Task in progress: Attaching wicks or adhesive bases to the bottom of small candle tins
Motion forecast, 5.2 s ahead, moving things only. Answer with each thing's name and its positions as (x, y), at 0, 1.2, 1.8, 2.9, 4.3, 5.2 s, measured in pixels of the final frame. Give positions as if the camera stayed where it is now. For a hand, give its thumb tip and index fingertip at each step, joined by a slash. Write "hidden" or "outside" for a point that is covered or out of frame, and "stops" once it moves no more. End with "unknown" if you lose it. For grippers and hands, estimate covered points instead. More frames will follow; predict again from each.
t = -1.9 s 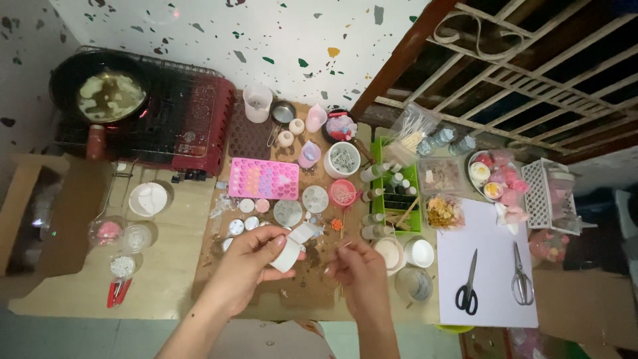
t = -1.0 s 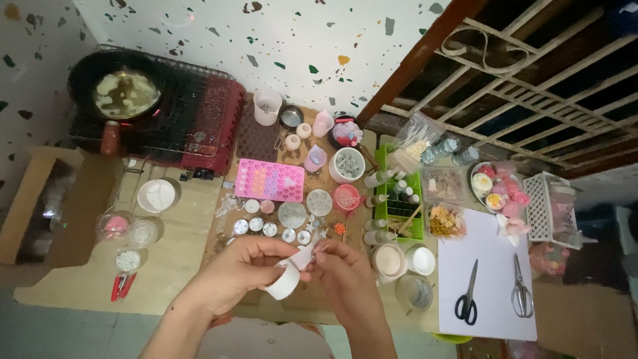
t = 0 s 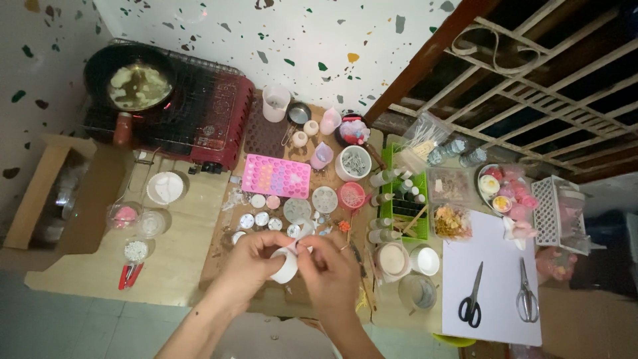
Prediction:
white roll of adhesive dots: (284, 265) (265, 273) (256, 276) (191, 259) (226, 250) (273, 243)
short wick with metal base: (300, 245) (287, 246) (284, 239) (271, 218) (282, 215) hidden
short wick with metal base: hidden hidden hidden hidden (329, 222) (325, 258)
left hand: (283, 264)/(297, 250) (263, 275)/(282, 259) (255, 276)/(275, 261) (191, 260)/(204, 239) (228, 248)/(234, 234) (272, 239)/(278, 232)
right hand: (299, 253)/(299, 246) (289, 252)/(286, 246) (292, 257)/(278, 247) (281, 231)/(278, 227) (327, 221)/(332, 225) (330, 259)/(327, 255)

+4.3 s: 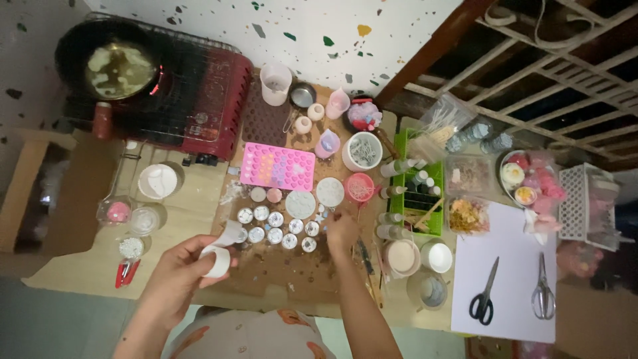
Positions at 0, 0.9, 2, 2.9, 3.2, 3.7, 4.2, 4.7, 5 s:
white roll of adhesive dots: (215, 261) (266, 254) (305, 279) (288, 293) (291, 291) (289, 289) (276, 298) (267, 298) (239, 284)
short wick with metal base: (333, 214) (327, 269) outside outside outside outside outside outside (287, 282)
left hand: (217, 259)/(224, 242) (263, 251)/(271, 241) (298, 277)/(307, 267) (281, 295)/(312, 273) (286, 293)/(309, 265) (285, 289)/(302, 262) (274, 297)/(299, 275) (267, 297)/(293, 273) (236, 283)/(258, 258)
right hand: (330, 214)/(336, 217) (332, 259)/(329, 254) (326, 296)/(326, 292) (326, 272)/(324, 262) (318, 269)/(317, 263) (312, 262)/(310, 256) (308, 268)/(303, 269) (311, 267)/(303, 260) (319, 240)/(317, 232)

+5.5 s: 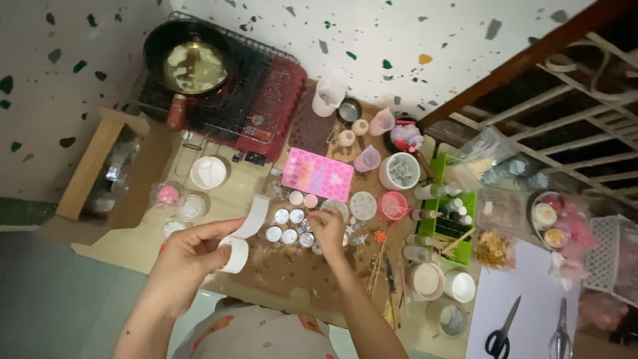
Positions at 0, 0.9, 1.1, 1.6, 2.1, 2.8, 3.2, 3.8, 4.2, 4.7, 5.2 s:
white roll of adhesive dots: (233, 254) (239, 254) (252, 257) (266, 266) (269, 267) (301, 266) (331, 272) (327, 297) (327, 294) (318, 290) (304, 292)
short wick with metal base: hidden hidden hidden hidden (357, 222) (375, 229) (391, 298) (365, 289) (353, 290) (338, 293) (327, 282)
left hand: (229, 259)/(242, 223) (235, 258)/(250, 230) (248, 259)/(263, 232) (262, 266)/(276, 239) (263, 266)/(278, 241) (297, 266)/(308, 246) (326, 271)/(337, 256) (325, 295)/(346, 283) (324, 290)/(342, 276) (311, 285)/(326, 268) (297, 289)/(314, 271)
right hand: (309, 219)/(310, 215) (298, 220)/(298, 219) (297, 221)/(304, 212) (355, 222)/(363, 221) (362, 220)/(364, 222) (372, 228)/(372, 224) (367, 302)/(372, 298) (362, 276)/(358, 269) (347, 279)/(345, 271) (331, 276)/(333, 271) (327, 267)/(326, 268)

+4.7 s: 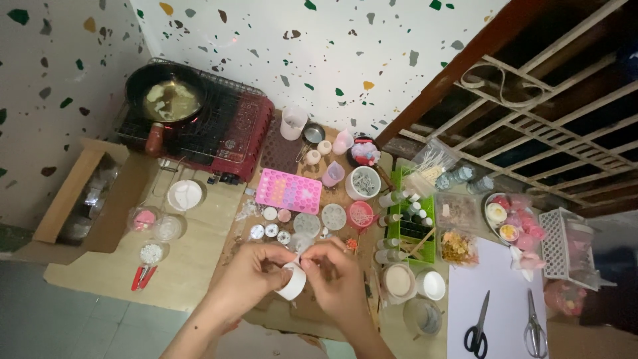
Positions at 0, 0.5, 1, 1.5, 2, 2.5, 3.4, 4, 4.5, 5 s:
white roll of adhesive dots: (291, 281) (279, 283) (259, 273) (235, 291) (208, 279) (172, 273) (179, 280) (217, 285) (228, 275) (220, 256)
short wick with metal base: (300, 259) (292, 255) (264, 248) (251, 260) (272, 234) (268, 236) (263, 233) stops
left hand: (285, 279)/(299, 263) (272, 282)/(287, 265) (251, 273)/(266, 261) (232, 286)/(247, 285) (203, 276)/(224, 267) (171, 273)/(183, 258) (176, 283)/(190, 269) (214, 288)/(227, 270) (223, 277)/(235, 258) (216, 258)/(228, 240)
right hand: (301, 264)/(303, 260) (298, 259)/(297, 260) (271, 255)/(270, 254) (264, 274)/(262, 275) (286, 232)/(286, 230) (273, 243)/(275, 240) (269, 237)/(272, 233) (348, 241)/(352, 238) (352, 241)/(363, 228) (337, 239)/(334, 239)

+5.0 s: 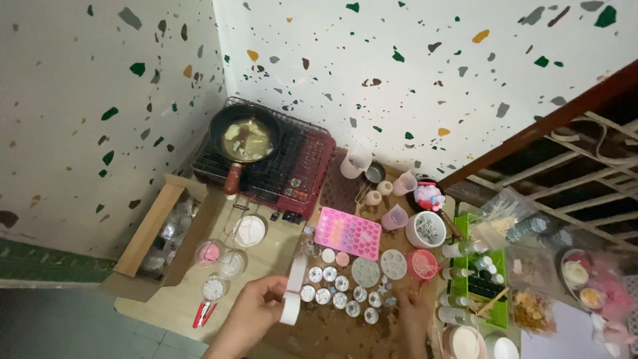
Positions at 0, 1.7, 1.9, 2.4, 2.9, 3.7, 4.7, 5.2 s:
white roll of adhesive dots: (290, 308) (225, 336) (234, 328) (264, 309) (307, 309) (314, 319) (298, 329) (297, 323)
short wick with metal base: (395, 290) hidden hidden (295, 280) (324, 294) (342, 303) (322, 306) (323, 299)
left hand: (286, 310)/(298, 291) (222, 335)/(235, 332) (232, 342)/(242, 326) (269, 317)/(275, 296) (315, 314)/(320, 295) (314, 319)/(329, 306) (294, 325)/(321, 307) (295, 320)/(314, 302)
right hand: (397, 290)/(392, 289) (294, 229)/(291, 231) (296, 229)/(293, 233) (295, 284)/(293, 276) (326, 303)/(323, 293) (341, 326)/(344, 329) (321, 312)/(321, 312) (326, 303)/(323, 299)

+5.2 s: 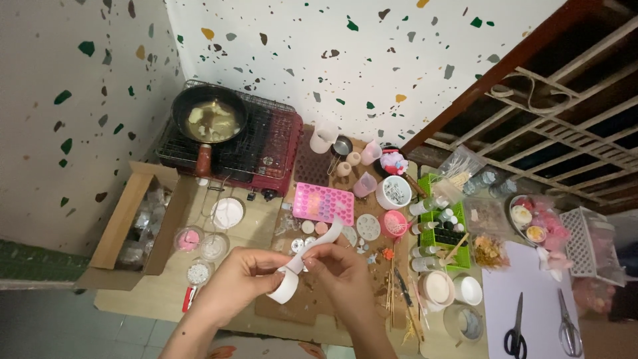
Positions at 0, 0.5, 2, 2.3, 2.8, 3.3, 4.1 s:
white roll of adhesive dots: (283, 285) (284, 281) (274, 304) (275, 303) (236, 290) (237, 296) (250, 293)
short wick with metal base: (305, 260) (295, 256) (297, 277) (300, 269) (320, 271) (310, 271) (309, 267)
left hand: (280, 283)/(297, 265) (281, 278)/(295, 258) (273, 304)/(293, 290) (277, 303)/(294, 288) (238, 290)/(250, 273) (240, 294)/(251, 281) (250, 294)/(260, 279)
right hand: (308, 264)/(305, 260) (295, 262)/(294, 259) (303, 279)/(289, 273) (304, 275)/(296, 268) (320, 271)/(316, 268) (312, 273)/(314, 271) (328, 266)/(332, 261)

